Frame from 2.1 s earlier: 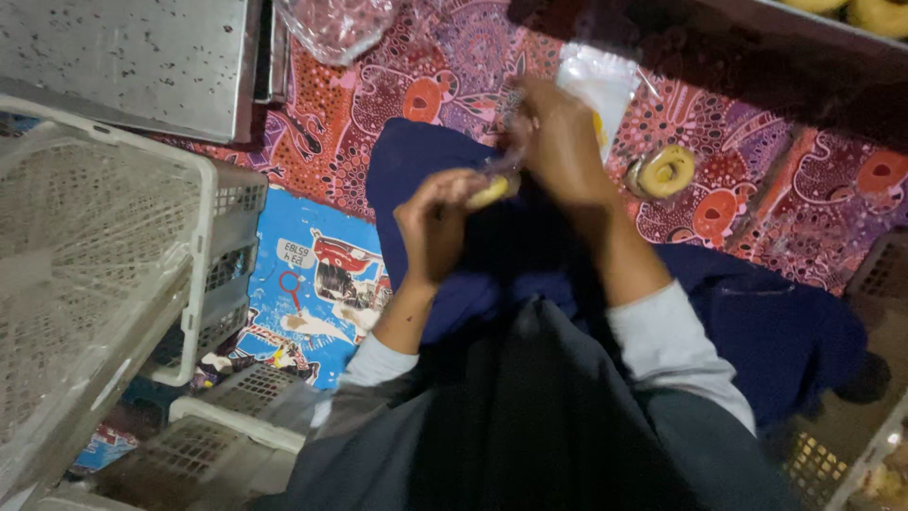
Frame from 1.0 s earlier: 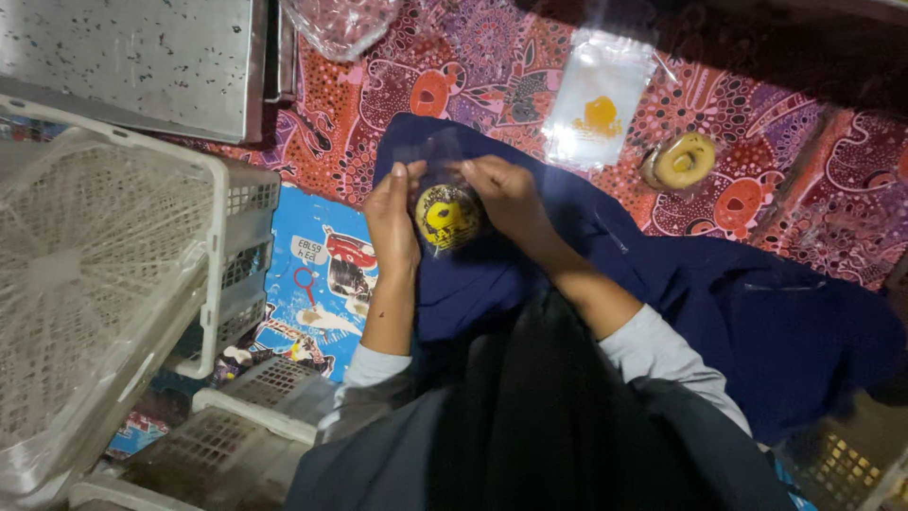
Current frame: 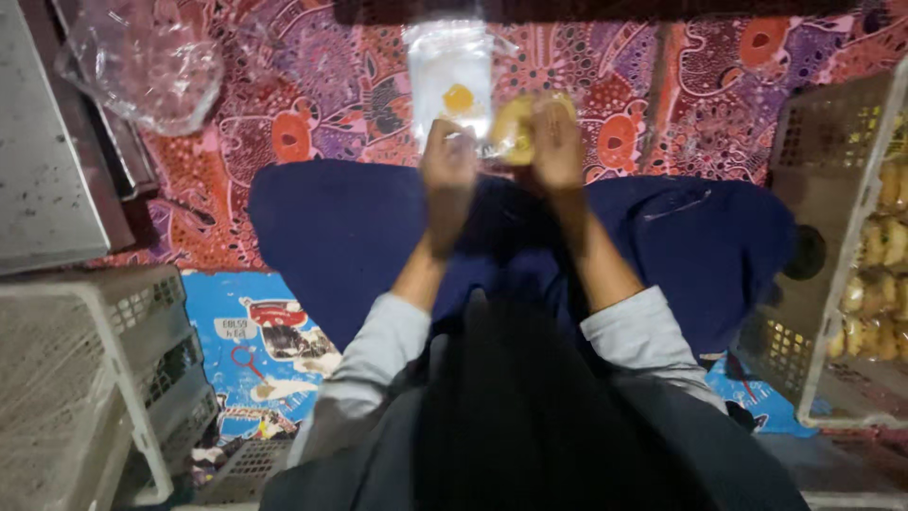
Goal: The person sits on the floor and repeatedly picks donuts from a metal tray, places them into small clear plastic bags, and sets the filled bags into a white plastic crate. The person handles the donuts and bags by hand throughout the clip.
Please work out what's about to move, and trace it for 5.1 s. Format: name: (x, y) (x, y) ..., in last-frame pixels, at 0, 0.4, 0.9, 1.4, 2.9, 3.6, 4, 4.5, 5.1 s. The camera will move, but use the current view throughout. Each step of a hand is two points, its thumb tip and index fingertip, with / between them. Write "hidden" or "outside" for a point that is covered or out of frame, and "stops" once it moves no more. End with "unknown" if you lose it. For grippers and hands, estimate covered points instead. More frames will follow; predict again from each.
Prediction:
bagged donut with yellow label: (516, 131) (556, 125) (723, 160) (851, 270) hidden hidden hidden hidden hidden
bagged yellow donut: (559, 111) (616, 139) (704, 182) (857, 279) hidden hidden hidden hidden hidden
bagged yellow donut: hidden hidden (564, 116) (564, 116) (564, 116) (541, 111) (601, 123) (875, 165) hidden
left hand: (476, 133)/(470, 136) (547, 130)/(546, 112) (688, 205)/(734, 177) (437, 58)/(430, 41) (447, 60)/(450, 58) (471, 93)/(451, 56) (586, 139)/(582, 112) (593, 144)/(592, 114) (455, 76)/(456, 77)
right hand: (539, 116)/(533, 117) (595, 87)/(583, 99) (735, 166)/(709, 147) (858, 277)/outside (884, 197)/(907, 207) (528, 107)/(540, 94) (671, 88)/(669, 70) (864, 151)/(836, 150) (652, 113)/(675, 86)

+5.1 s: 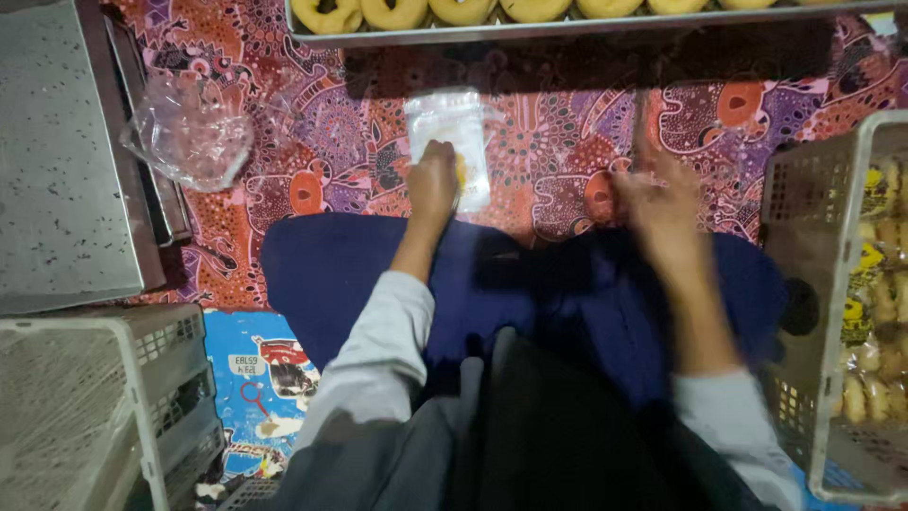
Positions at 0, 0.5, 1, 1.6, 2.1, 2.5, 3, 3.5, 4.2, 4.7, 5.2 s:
chocolate sprinkle donut: hidden outside outside outside (419, 103) (405, 138) (300, 326) (329, 306) (292, 272) (456, 194) hidden
clear bag with yellow logo: (448, 153) (470, 154) (472, 119) (407, 64) (425, 87) (425, 116) (332, 294) (353, 278) (306, 260) (462, 193) hidden
left hand: (447, 156)/(449, 157) (452, 144)/(452, 131) (481, 132)/(480, 126) (342, 35)/(375, 36) (337, 70)/(365, 21) (475, 243)/(402, 159) (273, 292)/(284, 285) (293, 301)/(299, 291) (254, 303)/(266, 304) (422, 214)/(417, 215) (462, 168)/(467, 153)
right hand: (629, 190)/(651, 165) (486, 141)/(482, 130) (506, 154)/(490, 119) outside (445, 148)/(461, 81) (422, 180)/(437, 102) (309, 316)/(305, 312) (350, 235)/(333, 197) (321, 253)/(324, 250) (456, 189)/(459, 168) (488, 143)/(494, 128)

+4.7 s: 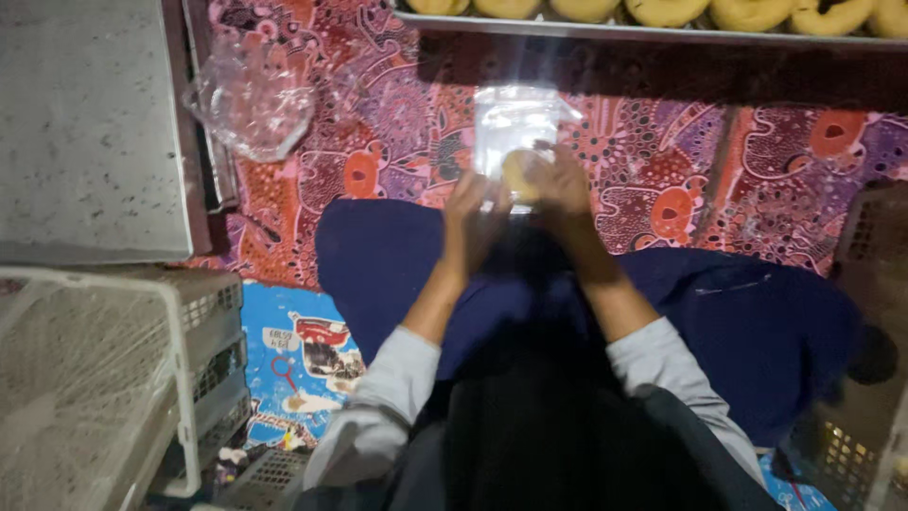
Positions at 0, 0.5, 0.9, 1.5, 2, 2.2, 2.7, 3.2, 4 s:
chocolate sprinkle donut: (524, 175) hidden hidden hidden (606, 181) stops
clear bag with yellow logo: (524, 175) hidden hidden hidden (606, 181) stops
chocolate sprinkle donut: outside outside outside outside outside outside outside (523, 108) (364, 309)
clear bag with yellow logo: hidden (539, 131) (536, 128) (539, 139) (546, 134) (592, 96) (483, 79) (499, 93) (383, 279)
left hand: (498, 191)/(493, 192) (537, 149)/(545, 133) (548, 141)/(543, 103) (541, 158)/(507, 105) (518, 127)/(517, 111) (590, 166)/(598, 152) (435, 57)/(453, 55) (418, 73)/(453, 21) (354, 259)/(368, 248)
right hand: (531, 169)/(534, 148) (572, 124)/(579, 110) (543, 135)/(540, 119) (578, 140)/(568, 127) (621, 150)/(636, 113) (591, 153)/(606, 107) outside (520, 145)/(545, 82) (400, 269)/(388, 255)

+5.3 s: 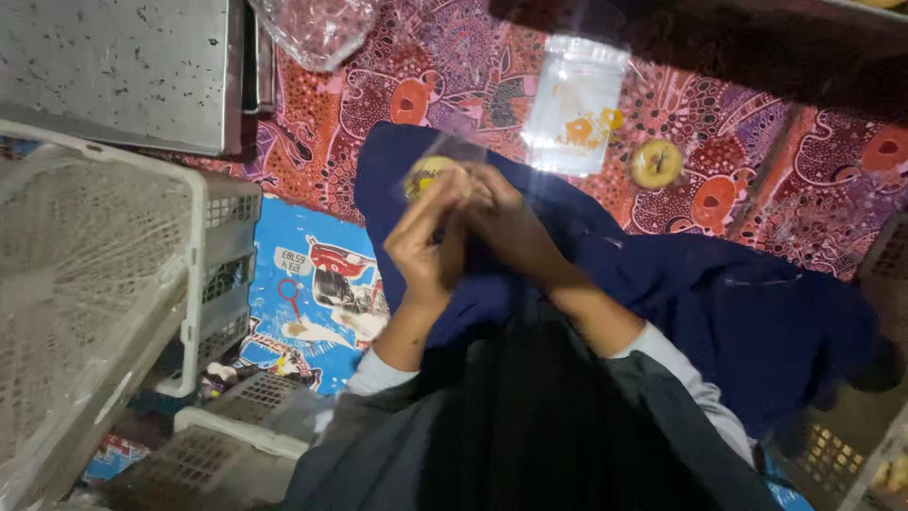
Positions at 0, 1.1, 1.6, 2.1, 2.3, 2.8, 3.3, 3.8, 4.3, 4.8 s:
chocolate sprinkle donut: (430, 180) (651, 131) hidden hidden hidden (669, 161) stops
clear bag with yellow logo: (434, 173) (642, 134) hidden hidden hidden (669, 161) stops
chocolate sprinkle donut: outside outside outside outside outside outside (712, 66) (702, 66) (445, 232) (452, 226)
clear bag with yellow logo: hidden hidden (669, 83) (795, 59) outside outside (800, 16) (798, 54) (448, 229) (451, 216)
left hand: (455, 209)/(448, 188) (601, 113)/(595, 97) (651, 72)/(645, 73) (681, 66)/(686, 60) (721, 97)/(727, 68) outside outside (683, 179)/(660, 93) (423, 185)/(434, 179) (420, 190)/(424, 173)
right hand: (471, 214)/(471, 181) (673, 125)/(667, 113) (704, 117)/(729, 96) (719, 106)/(721, 79) (730, 89)/(786, 19) outside (704, 113)/(754, 52) (665, 109)/(723, 27) (455, 225)/(475, 226) (526, 152)/(524, 139)

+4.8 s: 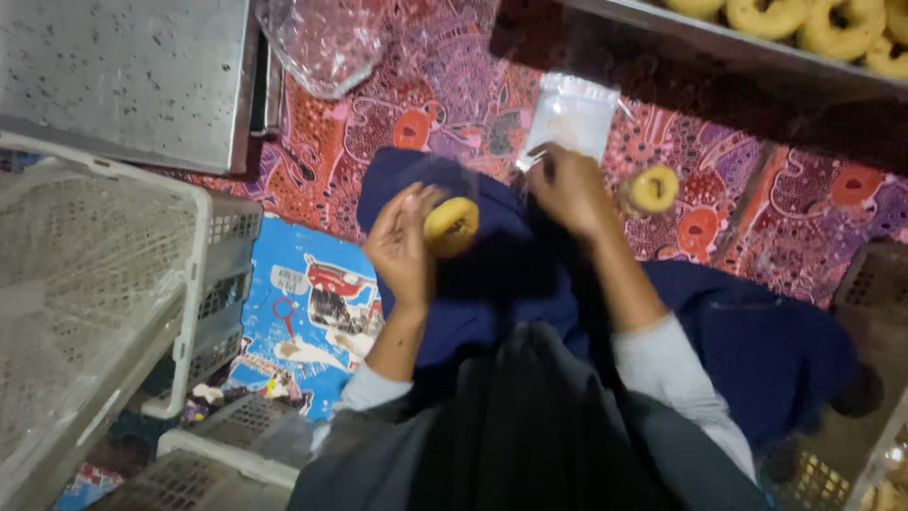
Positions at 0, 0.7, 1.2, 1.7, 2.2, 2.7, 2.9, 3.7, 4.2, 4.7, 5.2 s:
chocolate sprinkle donut: (450, 226) (441, 149) (660, 150) (667, 180) stops
clear bag with yellow logo: (450, 213) (439, 150) (658, 151) (665, 180) stops
chocolate sprinkle donut: (843, 23) (843, 23) (843, 23) (843, 23) (843, 23) (843, 23) (843, 23) outside (613, 96) (600, 72) (605, 110)
clear bag with yellow logo: hidden hidden hidden (616, 127) (633, 97) (614, 101) (606, 65) (575, 54) (574, 82) (568, 61) (571, 94)
empty clear bag with yellow logo: hidden hidden hidden hidden hidden (609, 36) (688, 52) hidden hidden hidden hidden
left hand: (418, 194)/(422, 177) (411, 183)/(415, 196) (588, 125)/(583, 104) (617, 133)/(621, 118) (616, 119)/(623, 111) (572, 120)/(561, 91) (587, 61)/(576, 56) (525, 40)/(558, 32) (520, 46)/(562, 15) (571, 86)/(611, 74) (547, 71)/(576, 58)
right hand: (521, 162)/(519, 150) (489, 164)/(492, 165) (687, 151)/(685, 137) (624, 129)/(628, 126) (630, 142)/(636, 113) (634, 141)/(643, 111) (750, 16)/(749, 9) outside (591, 154)/(636, 100) (600, 148)/(629, 99) (578, 154)/(631, 100)

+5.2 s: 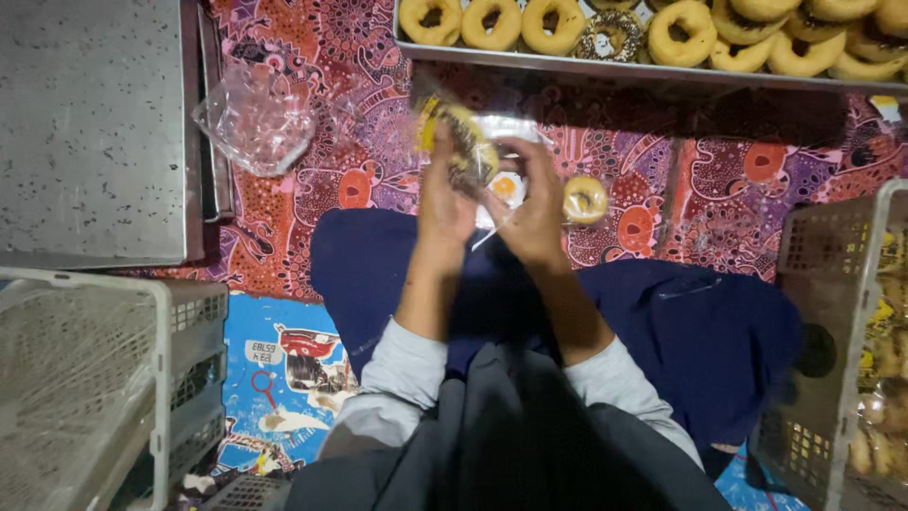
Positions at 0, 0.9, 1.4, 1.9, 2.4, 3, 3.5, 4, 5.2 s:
chocolate sprinkle donut: (465, 149) (400, 245) (354, 275) (364, 233) (355, 229) (364, 255) (432, 234) (604, 165) (670, 179)
clear bag with yellow logo: (455, 139) (403, 240) (362, 276) (360, 225) (354, 228) (365, 257) (429, 234) (600, 167) (670, 179)
empty clear bag with yellow logo: hidden (494, 152) (494, 152) (494, 152) (494, 152) (494, 152) (494, 152) (494, 152) (530, 152)
left hand: (430, 124)/(456, 109) (375, 235)/(391, 224) (350, 252)/(356, 242) (349, 260)/(338, 246) (321, 252)/(326, 256) (352, 285)/(352, 293) (419, 256)/(415, 264) (517, 165)/(514, 156) (520, 140)/(523, 139)
right hand: (474, 188)/(501, 136) (434, 234)/(440, 206) (362, 279)/(350, 243) (387, 268)/(384, 231) (389, 219)/(384, 216) (397, 272)/(401, 241) (423, 229)/(415, 204) (618, 148)/(615, 147) (559, 139)/(556, 137)

